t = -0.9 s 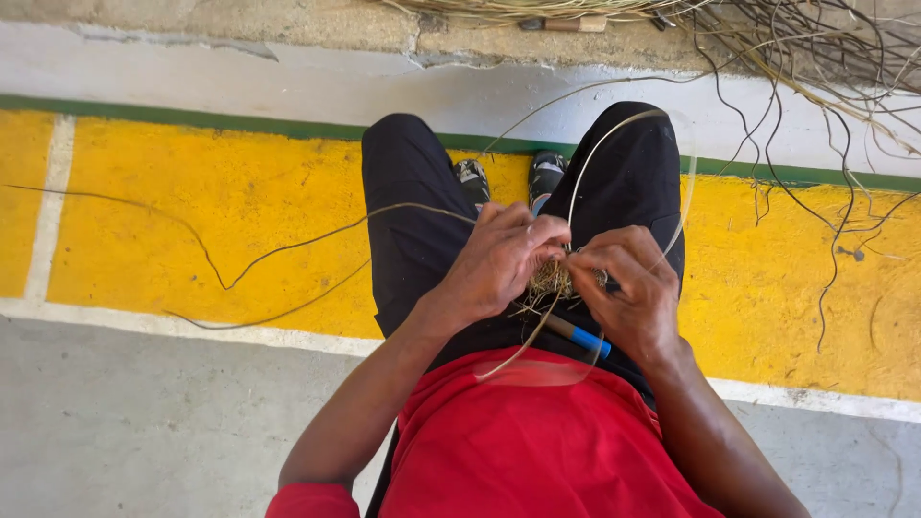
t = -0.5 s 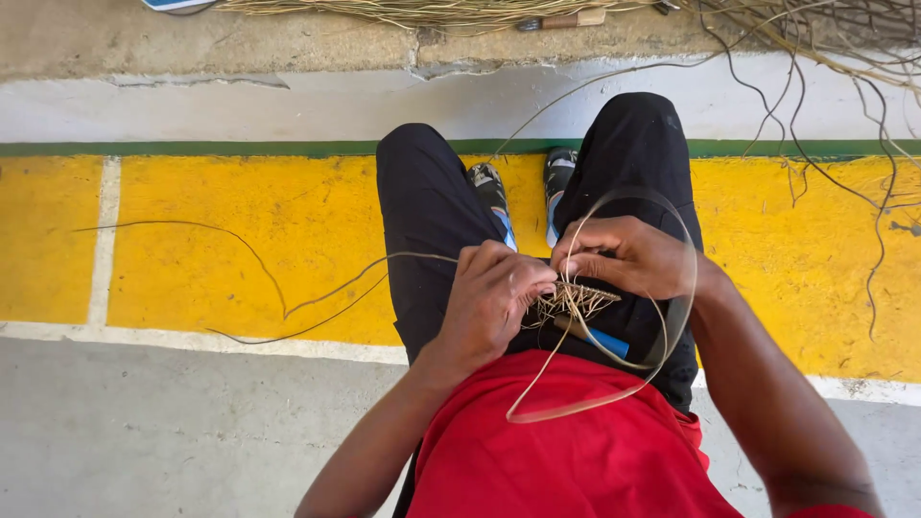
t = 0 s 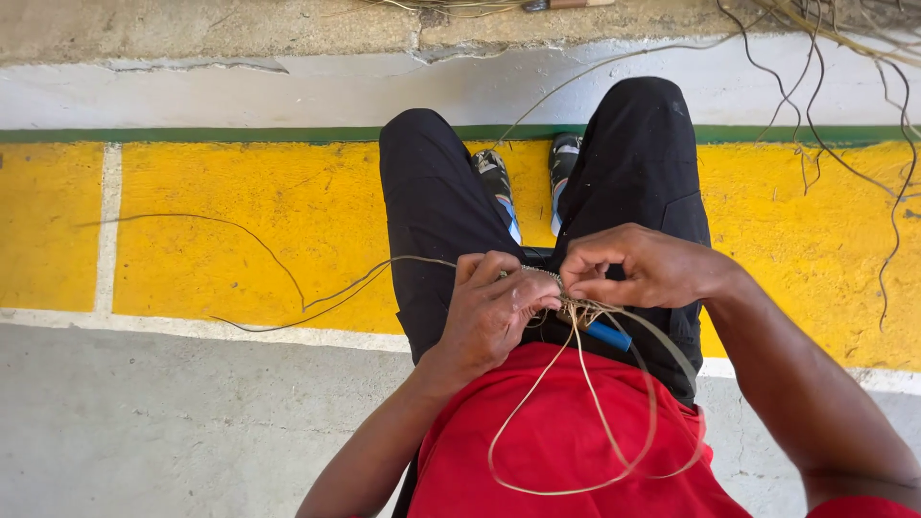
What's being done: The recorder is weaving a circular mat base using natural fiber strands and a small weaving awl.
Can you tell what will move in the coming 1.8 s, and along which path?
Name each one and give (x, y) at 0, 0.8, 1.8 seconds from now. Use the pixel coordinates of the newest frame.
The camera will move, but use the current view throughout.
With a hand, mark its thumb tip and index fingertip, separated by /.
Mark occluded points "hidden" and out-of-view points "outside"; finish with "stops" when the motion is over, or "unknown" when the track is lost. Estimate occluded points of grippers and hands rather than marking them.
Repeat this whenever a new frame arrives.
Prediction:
long pale fiber weaving strand: (576, 491) (593, 389) (615, 182)
left hand: (557, 306)/(555, 288) (560, 302)/(558, 289) (566, 283)/(577, 267)
right hand: (574, 300)/(570, 291) (591, 249)/(589, 243) (601, 245)/(601, 269)

